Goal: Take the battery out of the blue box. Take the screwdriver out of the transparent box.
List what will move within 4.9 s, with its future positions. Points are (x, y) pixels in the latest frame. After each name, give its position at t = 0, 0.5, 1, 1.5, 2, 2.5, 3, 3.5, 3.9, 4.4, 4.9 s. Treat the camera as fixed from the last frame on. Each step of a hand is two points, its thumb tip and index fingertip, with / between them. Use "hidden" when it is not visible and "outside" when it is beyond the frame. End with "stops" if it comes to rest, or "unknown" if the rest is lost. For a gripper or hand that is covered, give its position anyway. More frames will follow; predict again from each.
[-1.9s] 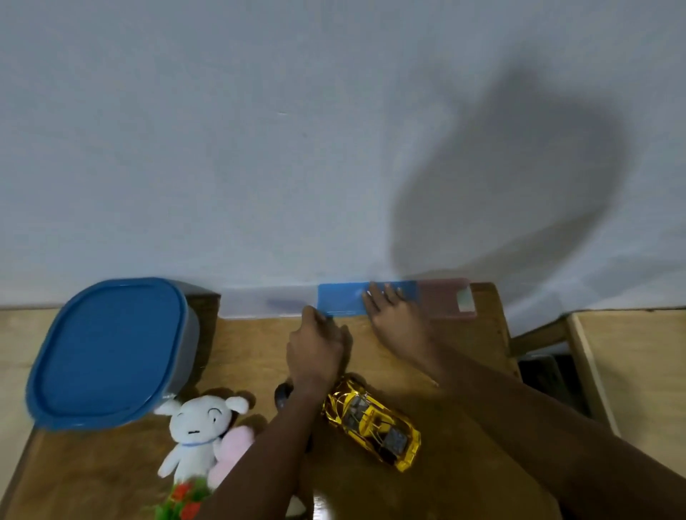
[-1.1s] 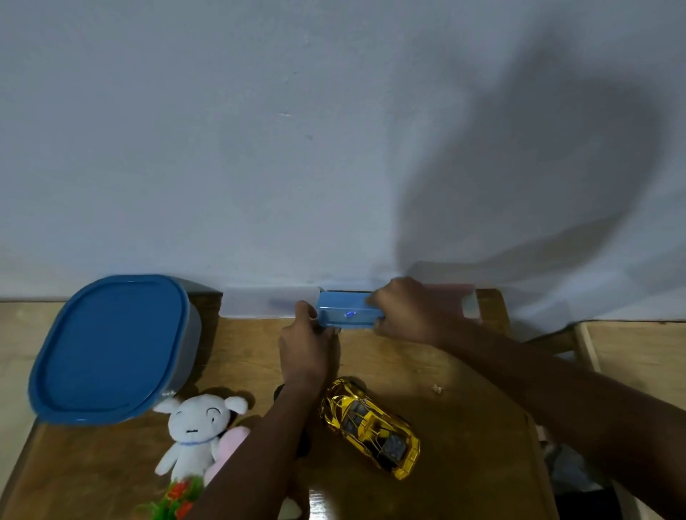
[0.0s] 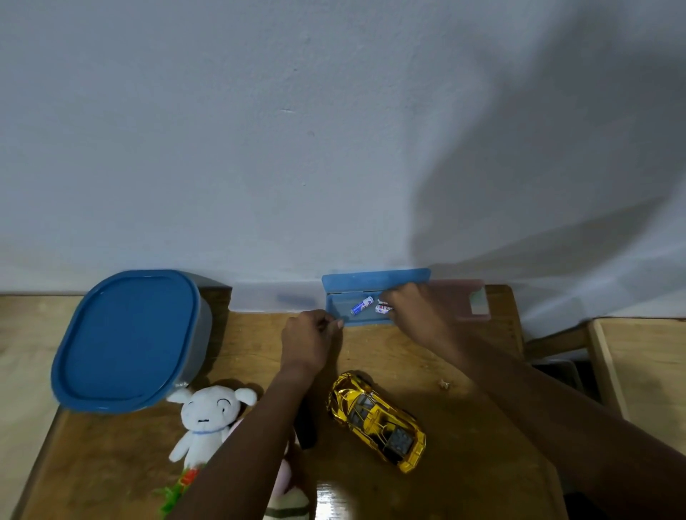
bunch of three blue-and-white batteries: (373, 307) (374, 307) (353, 311) (356, 316) (380, 329) (378, 343) (384, 344) stops
left hand: (339, 319)/(334, 323) (339, 320)/(334, 322) (339, 320)/(335, 321) (340, 320)/(336, 321) (339, 320)/(335, 322) (340, 321)/(336, 322) (340, 320)/(336, 322) (342, 326)/(327, 313) (335, 339)/(333, 306) (325, 319)/(316, 296) (253, 321)/(231, 292)
right hand: (400, 307)/(389, 308) (398, 313)/(398, 317) (371, 312)/(359, 310) (367, 307)/(356, 307) (376, 331)/(369, 316) (377, 346)/(373, 325) (385, 360)/(390, 325) (420, 285)/(439, 279) (418, 324)/(412, 310) (385, 317)/(384, 301) (284, 315)/(280, 297)

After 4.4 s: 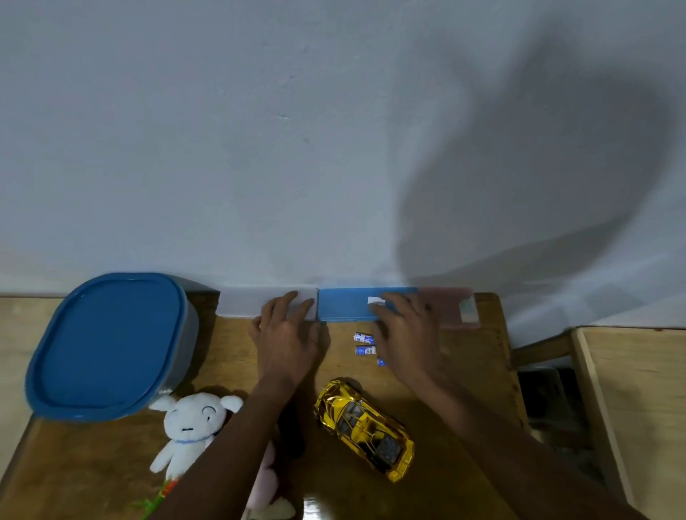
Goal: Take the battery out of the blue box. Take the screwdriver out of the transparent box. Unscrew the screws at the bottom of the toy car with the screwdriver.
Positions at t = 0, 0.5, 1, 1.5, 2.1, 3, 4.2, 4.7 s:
transparent plastic box: (266, 301) (260, 301) (258, 306) (262, 314) (263, 309) (251, 300) stops
black-handled screwdriver: hidden hidden hidden (255, 323) (260, 325) (399, 390) outside outside
gold toy car with black underside: (364, 429) (364, 429) (364, 429) (364, 429) (364, 429) (369, 425) (221, 499) outside
left hand: (316, 324)/(307, 300) (242, 326)/(220, 296) (247, 326)/(209, 299) (250, 336)/(226, 314) (253, 336)/(237, 324) (382, 414)/(345, 381) (171, 505)/(200, 474) outside
right hand: (376, 323)/(375, 307) (274, 320)/(270, 302) (264, 313)/(265, 306) (246, 294)/(259, 307) (264, 319)/(269, 317) (403, 404)/(399, 400) outside outside

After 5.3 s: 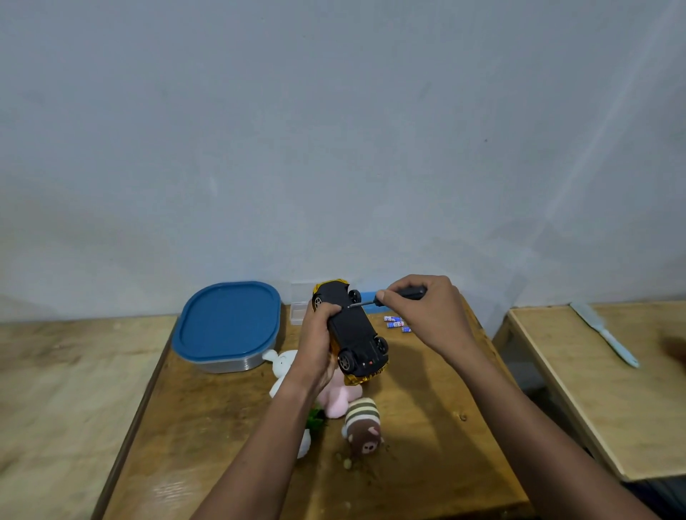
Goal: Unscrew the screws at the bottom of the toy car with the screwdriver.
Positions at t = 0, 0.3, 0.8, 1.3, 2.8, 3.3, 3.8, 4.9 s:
black-handled screwdriver: (387, 298) (407, 289) (441, 273) (459, 266) (448, 269) stops
gold toy car with black underside: (350, 330) (369, 321) (402, 305) (422, 299) (418, 308) stops
left hand: (341, 307)/(345, 301) (360, 298)/(360, 295) (396, 289)/(390, 281) (413, 285)/(411, 275) (410, 290)/(398, 292) (405, 294)/(400, 290) stops
right hand: (380, 290)/(385, 296) (401, 282)/(405, 287) (433, 265)/(435, 272) (446, 260)/(452, 265) (442, 258)/(442, 257) (441, 260)/(436, 242) (439, 256)/(433, 246) (437, 256)/(432, 249)

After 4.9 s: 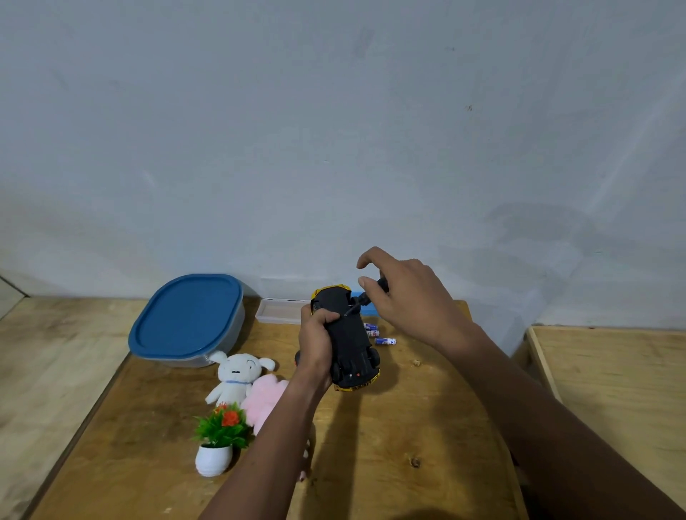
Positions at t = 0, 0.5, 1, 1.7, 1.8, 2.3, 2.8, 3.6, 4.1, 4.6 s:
black-handled screwdriver: (367, 297) (365, 299) (364, 299) (364, 298) (363, 299) (362, 299) (361, 298) (357, 294) stops
left hand: (336, 318)/(333, 308) (334, 319)/(332, 308) (335, 318)/(331, 308) (334, 319)/(330, 309) (334, 319)/(329, 309) (333, 318)/(329, 307) (330, 314)/(326, 308) (330, 318)/(325, 308) (330, 319)/(324, 307) (325, 316)/(319, 303)
right hand: (362, 277)/(359, 265) (360, 273)/(357, 266) (354, 272)/(360, 272) (360, 273)/(356, 269) (364, 276)/(351, 260) (353, 275)/(352, 255) (364, 272)/(351, 258) (353, 285)/(335, 248) (355, 285)/(337, 261) (350, 286)/(335, 258)

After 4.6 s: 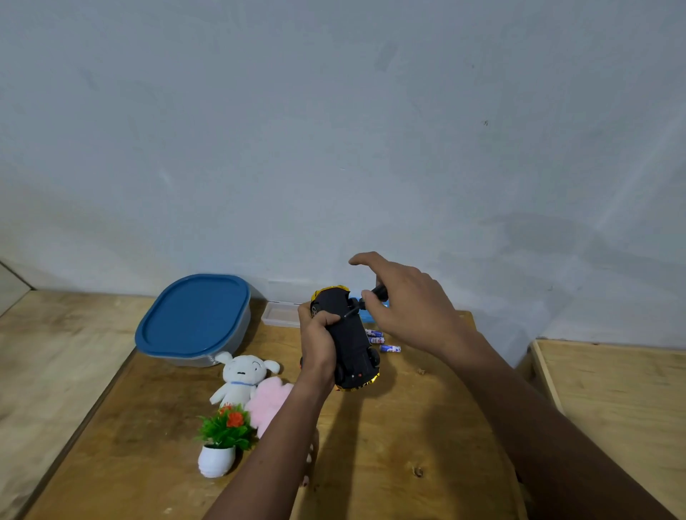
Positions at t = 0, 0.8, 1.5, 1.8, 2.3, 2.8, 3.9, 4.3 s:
black-handled screwdriver: (367, 301) (332, 299) (314, 287) (304, 288) (304, 281) (315, 275) (326, 271) (335, 269)
gold toy car with black underside: (345, 337) (318, 334) (306, 319) (303, 320) (303, 313) (312, 310) (319, 306) (322, 308)
left hand: (336, 320)/(330, 307) (308, 315)/(302, 302) (298, 300)/(293, 284) (293, 301)/(289, 286) (294, 294)/(289, 278) (304, 290)/(299, 274) (309, 289)/(304, 271) (309, 276)/(317, 279)
right hand: (364, 291)/(350, 262) (324, 273)/(329, 259) (317, 264)/(309, 234) (306, 278)/(292, 237) (311, 272)/(291, 227) (319, 264)/(302, 226) (335, 263)/(313, 218) (343, 257)/(329, 217)

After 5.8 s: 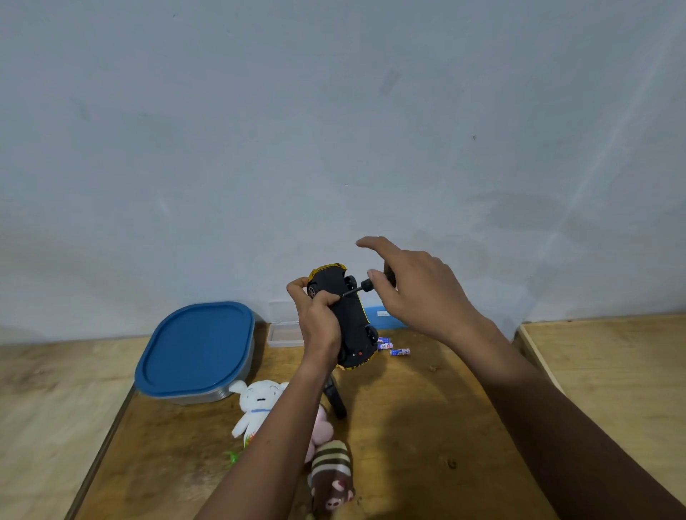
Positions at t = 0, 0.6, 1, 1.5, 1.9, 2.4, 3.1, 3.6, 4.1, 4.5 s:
left hand: (329, 298)/(315, 284) (329, 299)/(315, 284) (330, 300)/(315, 283) (330, 301)/(315, 286) (331, 300)/(317, 286) (331, 300)/(316, 287) (331, 301)/(317, 289) (332, 302)/(318, 289) (333, 300)/(319, 288) (339, 303)/(327, 291)
right hand: (374, 269)/(358, 242) (366, 273)/(348, 235) (362, 261)/(353, 235) (363, 259)/(355, 233) (363, 255)/(357, 232) (359, 257)/(356, 234) (362, 263)/(350, 235) (363, 255)/(353, 246) (372, 269)/(355, 235) (376, 267)/(363, 241)

